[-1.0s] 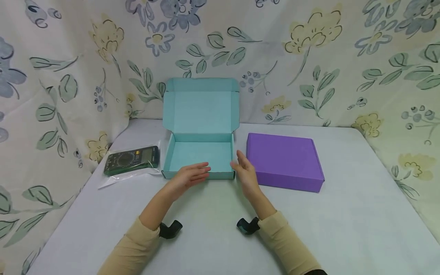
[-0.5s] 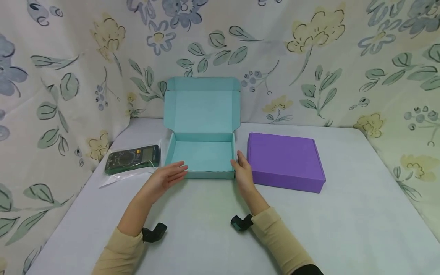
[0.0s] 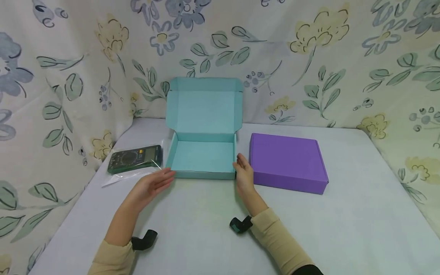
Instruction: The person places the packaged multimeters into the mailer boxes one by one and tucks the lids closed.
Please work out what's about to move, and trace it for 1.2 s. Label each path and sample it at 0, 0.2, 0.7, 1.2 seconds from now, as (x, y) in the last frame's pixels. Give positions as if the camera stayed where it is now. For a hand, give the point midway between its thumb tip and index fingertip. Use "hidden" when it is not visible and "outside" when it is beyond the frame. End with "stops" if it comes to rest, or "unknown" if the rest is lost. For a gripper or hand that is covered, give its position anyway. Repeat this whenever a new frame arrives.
left hand: (165, 171) (154, 170) (125, 170) (99, 169)

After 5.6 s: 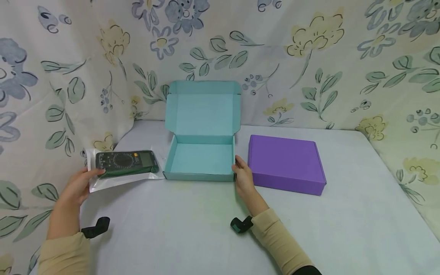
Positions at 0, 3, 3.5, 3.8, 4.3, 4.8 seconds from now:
bagged multimeter: (126, 163) hidden (154, 147) (159, 147) (168, 148) (178, 150)

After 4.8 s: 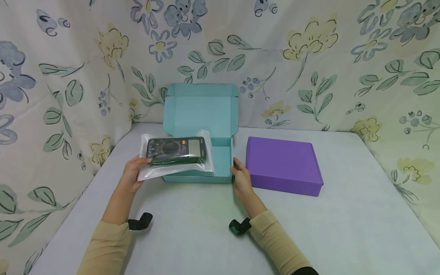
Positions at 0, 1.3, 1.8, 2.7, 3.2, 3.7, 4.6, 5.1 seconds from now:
bagged multimeter: (177, 152) (195, 152) (197, 152) (201, 154) stops
left hand: (147, 156) (168, 154) (170, 153) (176, 152) (177, 152) (176, 153) stops

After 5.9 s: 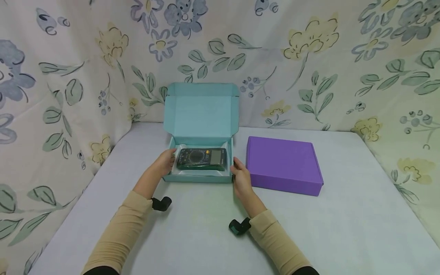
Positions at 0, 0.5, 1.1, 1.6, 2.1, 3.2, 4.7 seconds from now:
left hand: (173, 152) (172, 149) (161, 141) (149, 129) (152, 124) (159, 126) (157, 136)
right hand: (232, 162) (233, 162) (234, 158) (257, 134) (248, 128) (239, 128) (236, 137)

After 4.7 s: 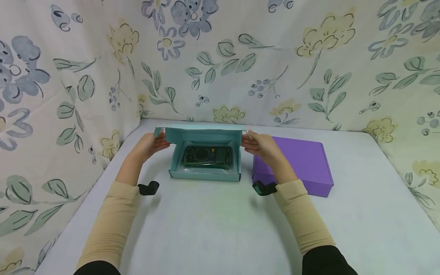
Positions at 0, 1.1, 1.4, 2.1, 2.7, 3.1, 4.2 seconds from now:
teal mailer box: (206, 143) (205, 156) (205, 157) stops
left hand: (166, 133) (167, 148) (166, 150) (166, 163) (166, 167) (168, 171) (168, 173)
right hand: (245, 135) (240, 157) (242, 158) (240, 168) (241, 172) (239, 175) (238, 178)

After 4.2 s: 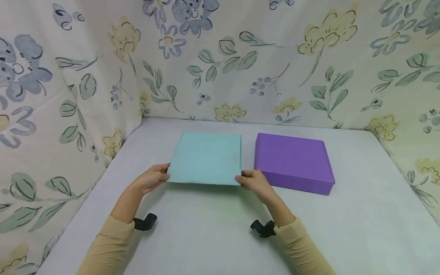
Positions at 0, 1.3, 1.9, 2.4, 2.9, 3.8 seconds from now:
right hand: (239, 176) (242, 165) (240, 170) stops

